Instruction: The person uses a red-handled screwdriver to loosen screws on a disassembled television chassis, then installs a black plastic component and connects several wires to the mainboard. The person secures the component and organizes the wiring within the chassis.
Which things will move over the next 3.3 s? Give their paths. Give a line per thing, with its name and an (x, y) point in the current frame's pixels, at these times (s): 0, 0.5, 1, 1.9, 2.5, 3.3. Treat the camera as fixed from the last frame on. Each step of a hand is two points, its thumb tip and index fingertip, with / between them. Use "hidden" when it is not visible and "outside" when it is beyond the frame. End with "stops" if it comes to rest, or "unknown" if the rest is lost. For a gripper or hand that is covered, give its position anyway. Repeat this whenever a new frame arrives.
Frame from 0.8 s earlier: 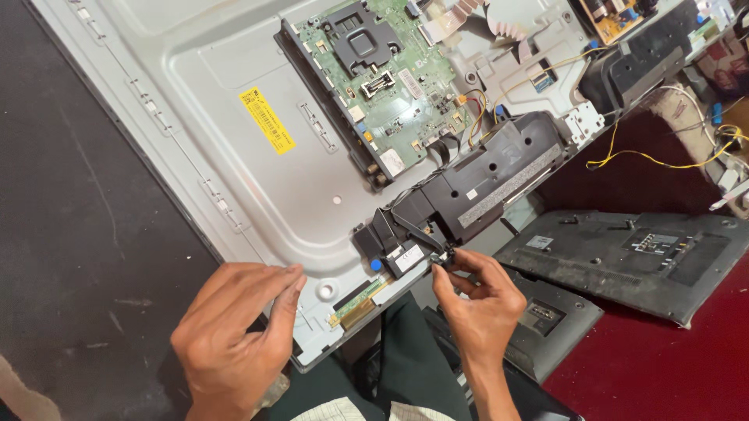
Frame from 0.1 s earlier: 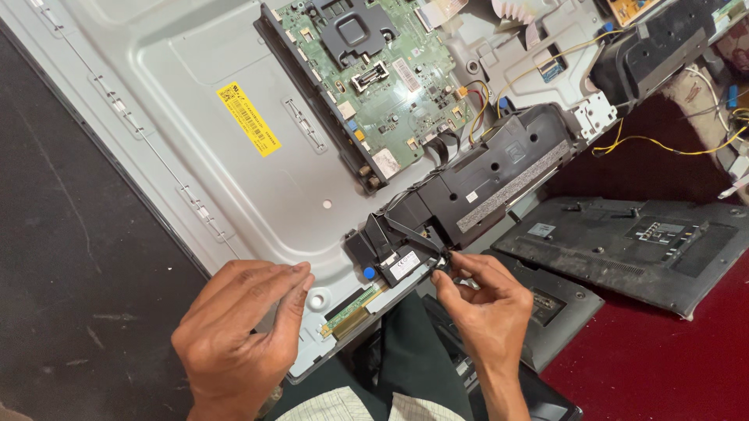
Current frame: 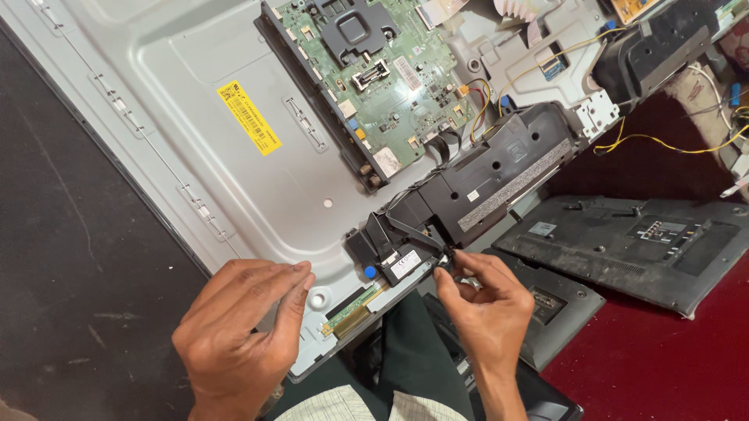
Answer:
left hand: (306, 275)/(300, 269) (298, 278)/(293, 272) (299, 273)/(292, 269) (262, 293)/(249, 285) (241, 309)/(230, 304) (227, 334)/(215, 329)

